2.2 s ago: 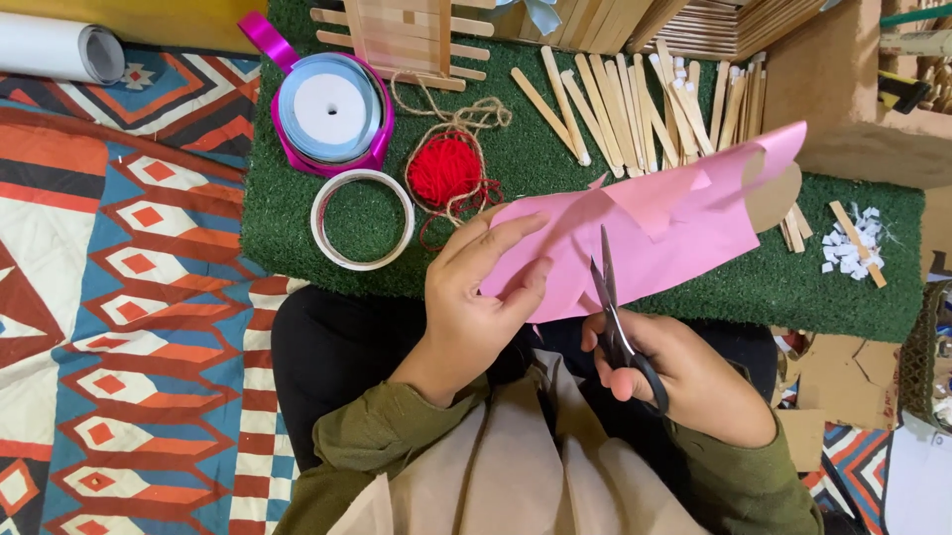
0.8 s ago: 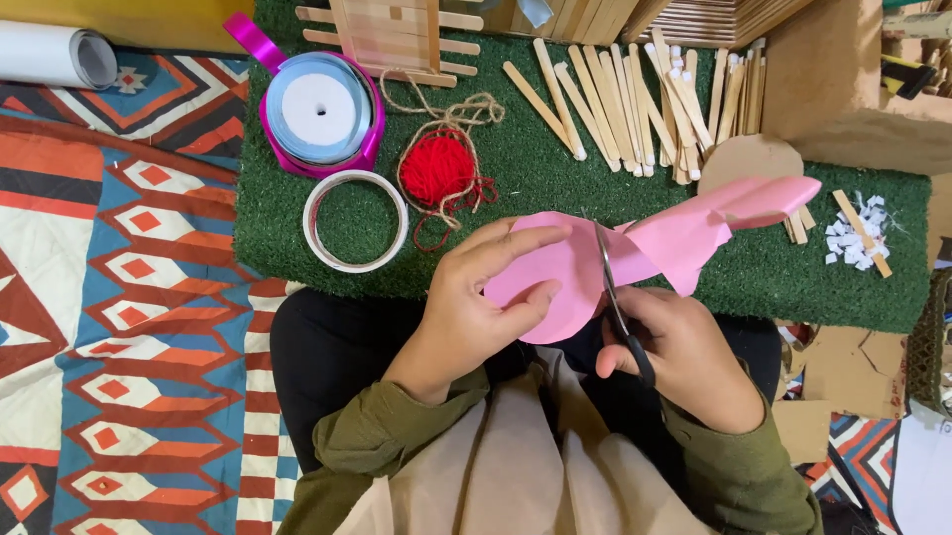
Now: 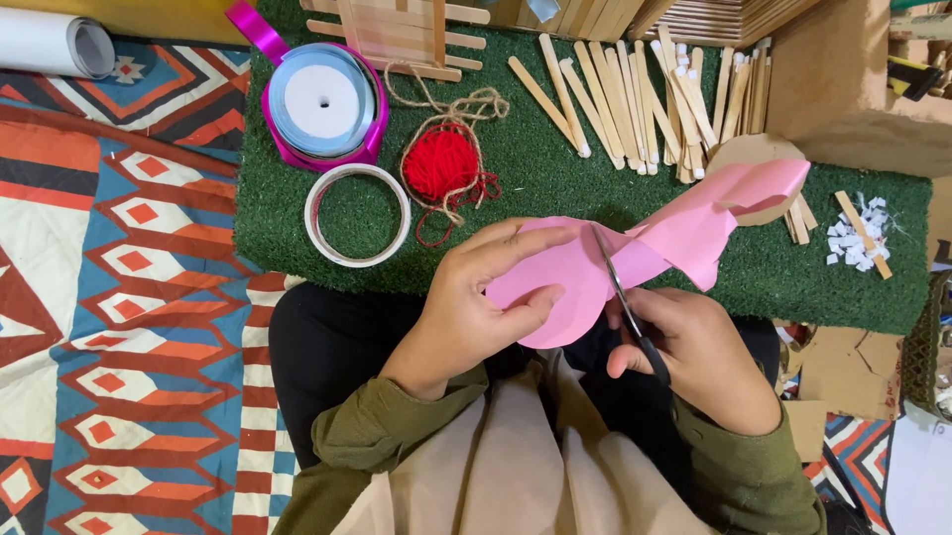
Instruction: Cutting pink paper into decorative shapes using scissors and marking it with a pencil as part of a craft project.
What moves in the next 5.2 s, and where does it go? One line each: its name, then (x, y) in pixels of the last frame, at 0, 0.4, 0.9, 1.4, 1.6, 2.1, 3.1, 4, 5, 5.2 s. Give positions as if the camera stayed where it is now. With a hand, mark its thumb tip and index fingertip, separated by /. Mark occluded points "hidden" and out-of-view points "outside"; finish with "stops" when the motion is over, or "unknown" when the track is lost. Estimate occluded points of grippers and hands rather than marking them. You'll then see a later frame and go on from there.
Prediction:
black-handled scissors: (626, 309) (628, 309) (632, 325) (634, 329) (631, 327) (630, 332) (631, 328) (636, 317) (614, 309) (616, 310)
pink paper circle: (553, 278) (552, 286) (548, 298) (554, 303) (555, 303) (555, 306) (552, 306) (550, 281) (541, 256) (545, 249)
pink paper offcut: (692, 226) (670, 216) (669, 230) (662, 231) (661, 232) (657, 234) (650, 235) (674, 247) (653, 186) (661, 187)
left hand: (561, 289)/(577, 233) (558, 296)/(572, 227) (541, 317)/(575, 235) (545, 322)/(582, 244) (548, 324)/(585, 245) (548, 328)/(585, 250) (543, 333)/(577, 231) (531, 285)/(535, 193) (555, 285)/(452, 266) (571, 276)/(547, 247)
right hand: (600, 375)/(620, 333) (607, 375)/(625, 332) (621, 406)/(620, 341) (627, 405)/(614, 348) (622, 404)/(616, 345) (625, 407)/(622, 355) (625, 408)/(630, 360) (616, 390)/(636, 350) (583, 381)/(585, 343) (580, 378)/(588, 337)

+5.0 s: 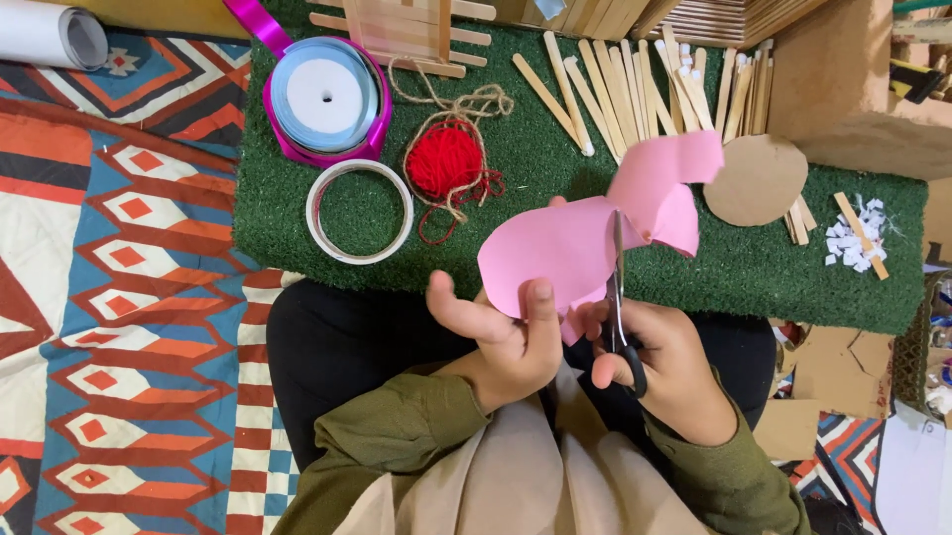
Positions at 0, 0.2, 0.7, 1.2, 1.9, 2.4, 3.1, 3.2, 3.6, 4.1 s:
pink paper offcut: (659, 186) (667, 187) (664, 198) (668, 198) (665, 195) (659, 199) (646, 202) stops
left hand: (558, 285)/(454, 265) (574, 276)/(550, 246) (580, 279)/(539, 236) (579, 279)/(538, 225) (574, 284)/(544, 217) (566, 295)/(549, 216) (546, 296)/(549, 217) (543, 298)/(550, 219) (543, 300)/(551, 219) (541, 297)/(552, 212)
right hand: (586, 381)/(587, 343) (582, 379)/(590, 337) (586, 378)/(602, 337) (592, 371)/(611, 330) (597, 372)/(617, 334) (599, 381)/(619, 340) (603, 389)/(623, 347) (603, 392)/(622, 346) (603, 390)/(619, 349) (600, 384)/(617, 347)

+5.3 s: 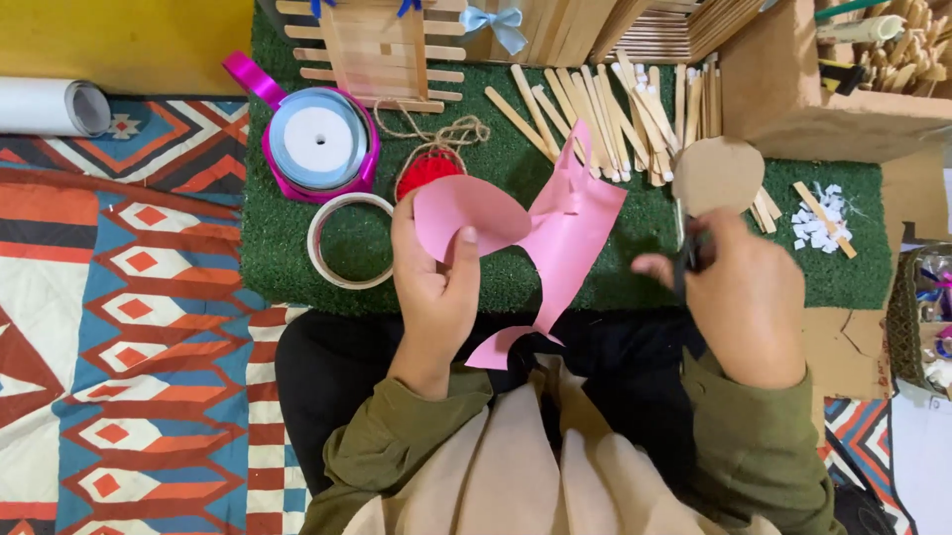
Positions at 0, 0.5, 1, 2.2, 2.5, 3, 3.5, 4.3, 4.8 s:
black-handled scissors: (686, 253) (627, 228) stops
pink paper circle: (467, 215) (472, 200) (391, 209) (561, 246) (547, 254) (524, 250) (515, 239) (537, 237) (551, 246)
pink paper offcut: (568, 230) (568, 237) (535, 233) (828, 318) (835, 345) stops
brown cardboard circle: (718, 175) (718, 175) (718, 175) (718, 175) (718, 175) (730, 173) (561, 232) hidden hidden
left hand: (472, 230)/(433, 182) (465, 227)/(434, 172) (424, 222)/(341, 184) (553, 246)/(538, 243) (538, 245)/(530, 257) (512, 226)/(508, 246) (528, 232)/(506, 238) (539, 277)/(522, 192) (525, 236)/(523, 212)
right hand: (634, 262)/(698, 234) (638, 279)/(648, 242) (602, 239)/(577, 243) (853, 344)/(851, 338) (932, 248)/(937, 230) (766, 190)/(805, 163) (589, 232)/(594, 205) (556, 230)/(565, 200) (569, 244)/(585, 218)

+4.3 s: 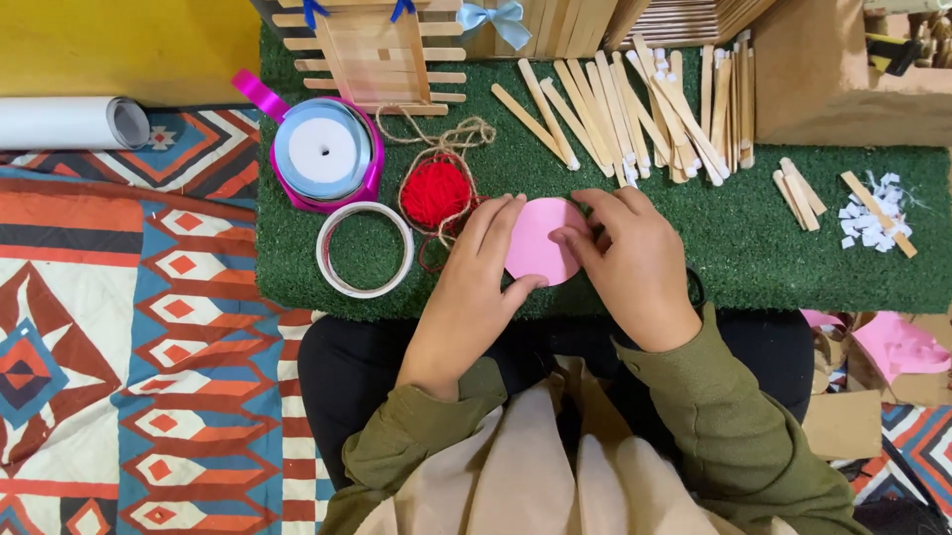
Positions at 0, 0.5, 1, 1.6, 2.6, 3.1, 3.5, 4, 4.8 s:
pink paper circle: (544, 241) (559, 250) (566, 248) (573, 243) (577, 251) (573, 261) (587, 251) (606, 244) (594, 246)
brown cardboard circle: hidden hidden hidden hidden hidden hidden (544, 241) (556, 261) (555, 269)
left hand: (547, 282)/(525, 197) (531, 241)/(528, 216) (523, 234)/(534, 216) (540, 245)/(543, 219) (536, 242)/(546, 216) (535, 247)/(541, 231) (554, 284)/(553, 227) (567, 292)/(562, 235) (547, 279)/(558, 226)
right hand: (565, 232)/(574, 202) (579, 247)/(596, 220) (586, 242)/(608, 218) (598, 240)/(624, 214) (594, 258)/(610, 207) (587, 276)/(601, 215) (603, 276)/(626, 195) (603, 273)/(651, 202) (587, 281)/(596, 224)

